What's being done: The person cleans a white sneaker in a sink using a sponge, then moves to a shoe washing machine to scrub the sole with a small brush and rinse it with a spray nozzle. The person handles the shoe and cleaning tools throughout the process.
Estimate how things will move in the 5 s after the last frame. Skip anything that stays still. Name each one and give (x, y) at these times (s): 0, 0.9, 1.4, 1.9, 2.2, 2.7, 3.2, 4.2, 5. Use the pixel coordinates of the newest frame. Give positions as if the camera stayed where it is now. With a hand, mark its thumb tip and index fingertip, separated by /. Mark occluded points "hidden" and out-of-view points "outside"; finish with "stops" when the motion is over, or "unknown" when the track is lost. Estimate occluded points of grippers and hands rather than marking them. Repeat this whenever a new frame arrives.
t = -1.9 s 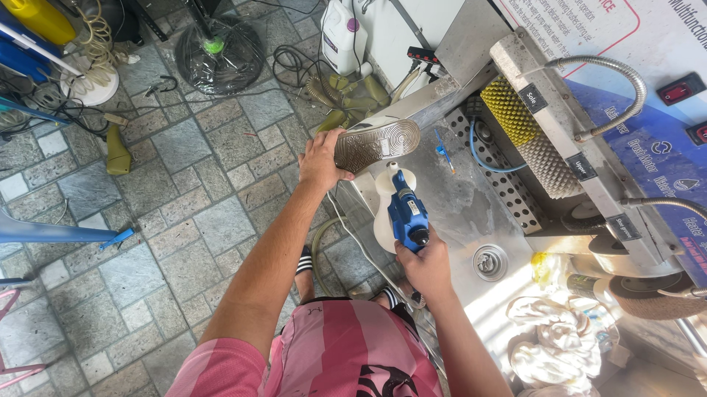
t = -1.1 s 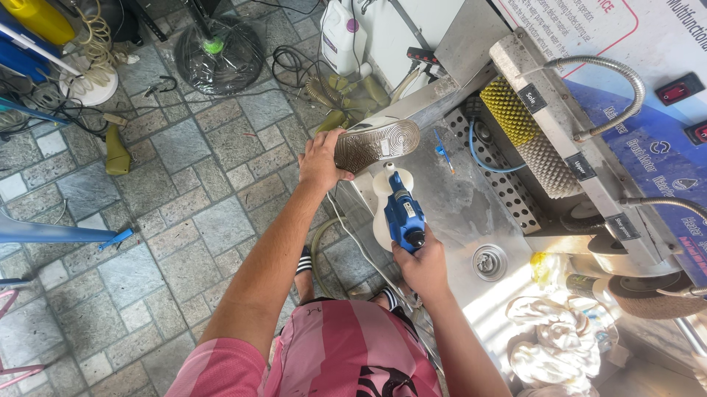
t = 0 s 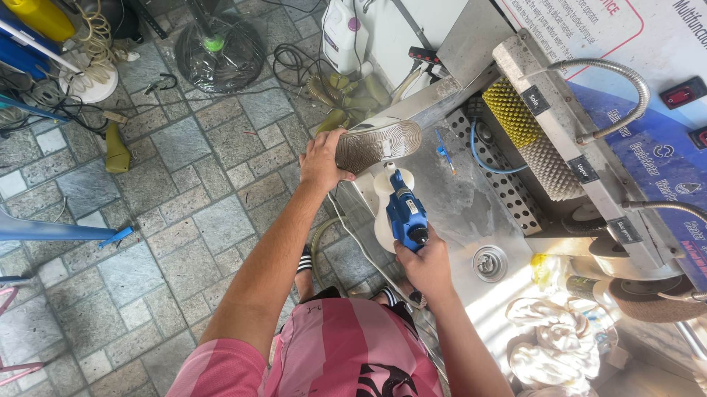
blue spray gun with white tank: (404, 213) (407, 212) (409, 210) (414, 209) (414, 210) (413, 206) (413, 206) (417, 208) (419, 208)

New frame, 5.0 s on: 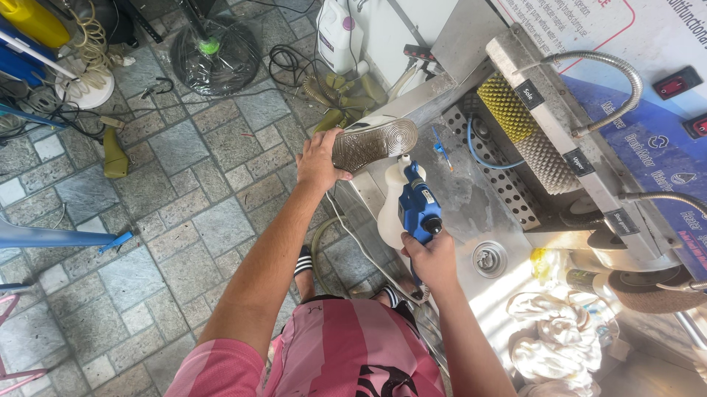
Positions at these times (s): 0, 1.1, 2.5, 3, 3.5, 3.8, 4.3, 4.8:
blue spray gun with white tank: (416, 205) (434, 242) (420, 230) (420, 230) (423, 228) (424, 230) (434, 233) (438, 233)
right hand: (405, 235)/(412, 231) (423, 273)/(425, 267) (413, 260)/(421, 255) (414, 262)/(420, 254) (414, 259)/(421, 258) (418, 263)/(424, 258) (422, 264)/(424, 266) (419, 260)/(421, 264)

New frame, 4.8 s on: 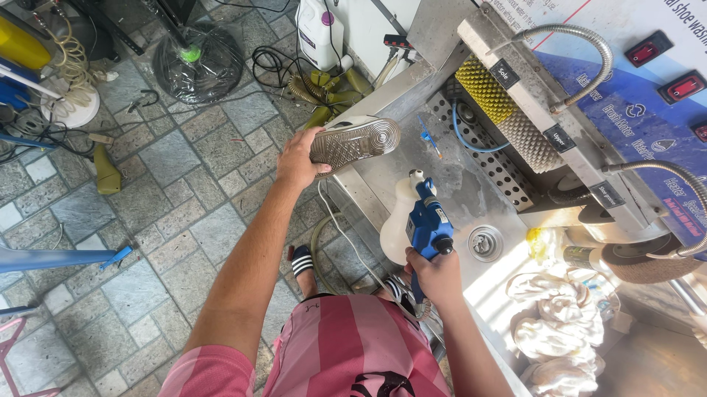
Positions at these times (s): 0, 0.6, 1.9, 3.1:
white sneaker with brown sole: (355, 141) (355, 141) (351, 147) (288, 137)
blue spray gun with white tank: (425, 222) (423, 220) (400, 227) (392, 185)
left hand: (332, 171)/(322, 129) (332, 172)/(323, 130) (308, 146)/(317, 136) (252, 171)/(269, 165)
right hand: (409, 251)/(412, 254) (411, 251)/(412, 253) (403, 263)/(410, 244) (372, 208)/(378, 199)

